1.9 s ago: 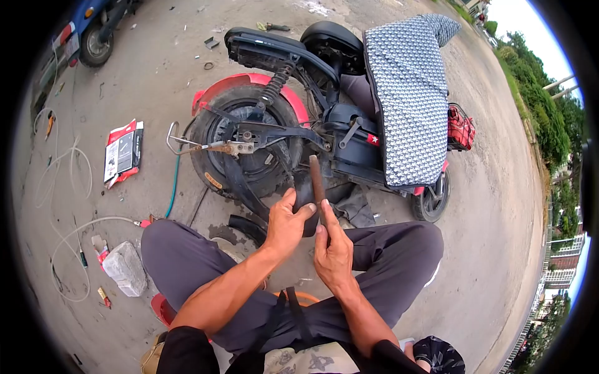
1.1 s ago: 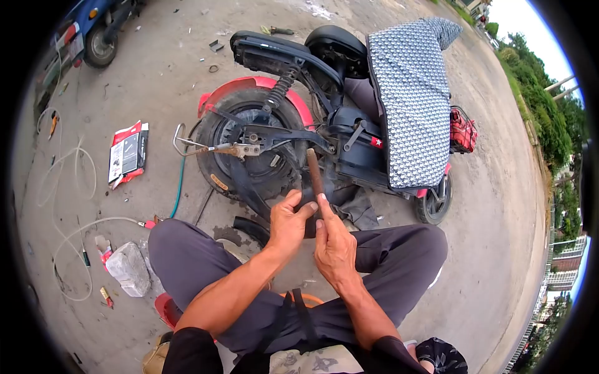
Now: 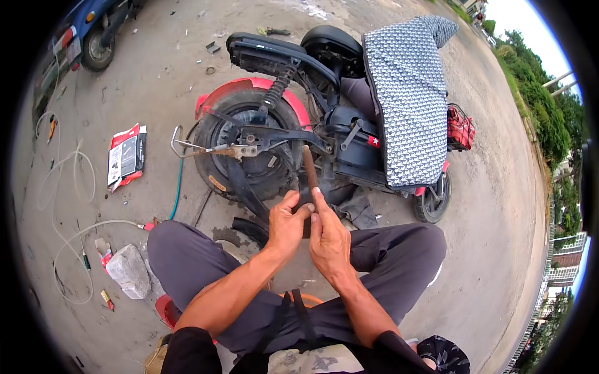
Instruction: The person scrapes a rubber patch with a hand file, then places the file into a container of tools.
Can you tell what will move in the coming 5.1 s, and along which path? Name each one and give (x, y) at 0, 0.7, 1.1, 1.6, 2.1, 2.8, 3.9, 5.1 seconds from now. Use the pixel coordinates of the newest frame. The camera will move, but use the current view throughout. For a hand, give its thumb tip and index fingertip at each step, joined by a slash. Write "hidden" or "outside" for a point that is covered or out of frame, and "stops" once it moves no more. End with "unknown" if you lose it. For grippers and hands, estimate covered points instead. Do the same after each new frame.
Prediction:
rusty metal hand file: (312, 177) (316, 193) (314, 185) (312, 179) (333, 187) (327, 173) (318, 179) (312, 181)
right hand: (317, 225)/(319, 196) (317, 233)/(322, 204) (316, 225)/(320, 196) (314, 221)/(319, 191) (329, 232)/(334, 206) (326, 214)/(331, 187) (320, 218)/(326, 191) (316, 222)/(321, 192)

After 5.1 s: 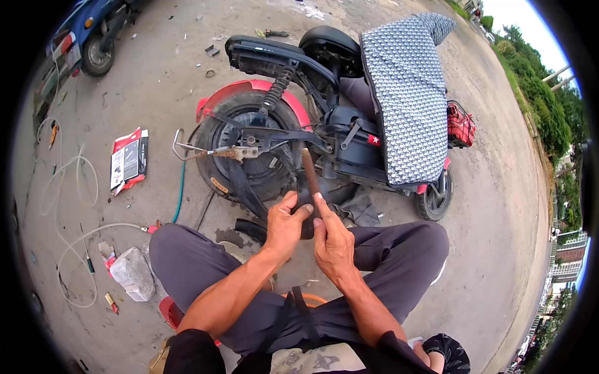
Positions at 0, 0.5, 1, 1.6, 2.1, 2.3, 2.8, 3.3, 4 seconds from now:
rusty metal hand file: (312, 180) (325, 199) (315, 196) (334, 173) (310, 182) (318, 211) (312, 181) (311, 188) (310, 183)
right hand: (317, 221)/(321, 191) (328, 238)/(330, 213) (316, 237)/(321, 208) (332, 215)/(336, 188) (315, 223)/(316, 194) (319, 251)/(324, 223) (317, 222)/(317, 193) (314, 230)/(318, 200) (316, 222)/(317, 193)

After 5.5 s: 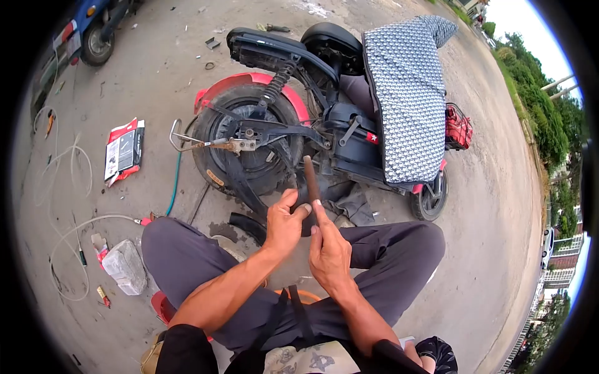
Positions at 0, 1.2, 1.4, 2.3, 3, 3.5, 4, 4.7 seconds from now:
rusty metal hand file: (313, 188) (308, 177) (315, 215) (315, 205) (315, 212) (315, 201) (307, 175) (315, 203)
right hand: (316, 229)/(319, 200) (315, 227)/(317, 198) (315, 253)/(318, 226) (315, 247)/(321, 219) (313, 244)/(318, 216) (316, 243)/(319, 215) (313, 216)/(315, 184) (317, 242)/(319, 216)

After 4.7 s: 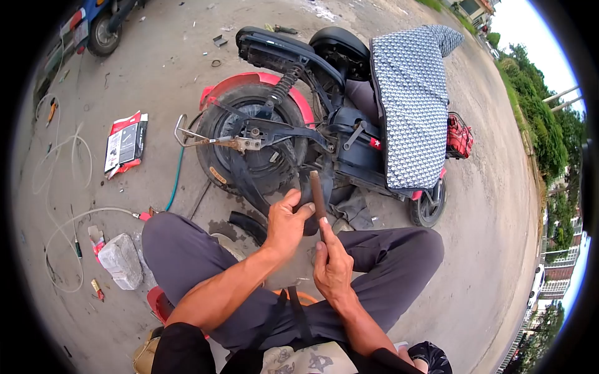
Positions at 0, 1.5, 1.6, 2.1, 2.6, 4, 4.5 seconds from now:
rusty metal hand file: (319, 204) (320, 212) (321, 206) (318, 181) (329, 170) (333, 173) (324, 171)
left hand: (312, 206)/(309, 207) (311, 204)/(313, 200) (312, 208)/(314, 204) (314, 208)/(314, 204) (312, 208)/(315, 203) (302, 197)/(309, 200) (302, 188)/(314, 193)
right hand: (320, 243)/(323, 217) (318, 245)/(324, 218) (320, 248)/(325, 222) (319, 222)/(324, 193) (328, 212)/(335, 184) (326, 192)/(318, 202) (333, 192)/(321, 191)

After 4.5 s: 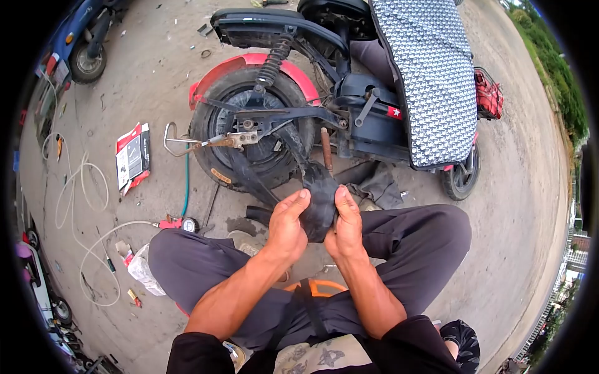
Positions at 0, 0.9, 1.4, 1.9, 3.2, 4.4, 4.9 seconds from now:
rusty metal hand file: (328, 163) (331, 164) (331, 199) (331, 213) (326, 177) (332, 170) (332, 211)
left hand: (303, 188)/(320, 190) (325, 217)/(329, 200) (324, 213)/(325, 204) (323, 212)/(326, 201) (322, 215)/(323, 203) (322, 212)/(324, 201) (319, 209)/(321, 200)
right hand: (343, 187)/(327, 187) (336, 207)/(342, 174) (335, 244)/(339, 215) (334, 254)/(339, 228) (332, 222)/(336, 190) (338, 219)/(343, 186) (335, 256)/(339, 230)

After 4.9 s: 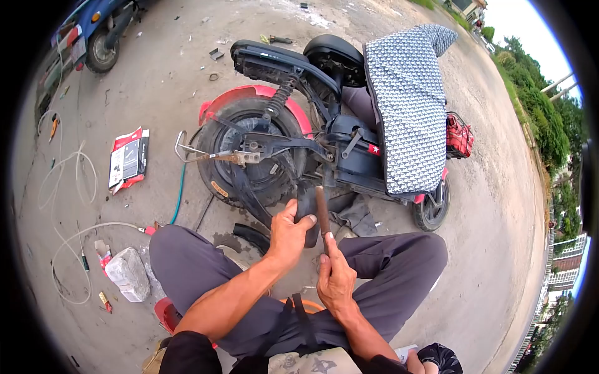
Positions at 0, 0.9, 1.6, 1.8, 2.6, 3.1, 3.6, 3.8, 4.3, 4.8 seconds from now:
rusty metal hand file: (324, 219) (339, 201) (323, 218) (322, 193) (319, 191) (331, 191) (323, 221) (320, 186) (336, 186) (323, 194)
right hand: (325, 257)/(329, 234) (337, 240)/(336, 226) (322, 252)/(327, 225) (323, 232)/(330, 203) (320, 232)/(326, 204) (327, 235)/(334, 209) (323, 256)/(330, 232) (326, 226)/(331, 201) (332, 225)/(339, 201) (325, 231)/(332, 204)

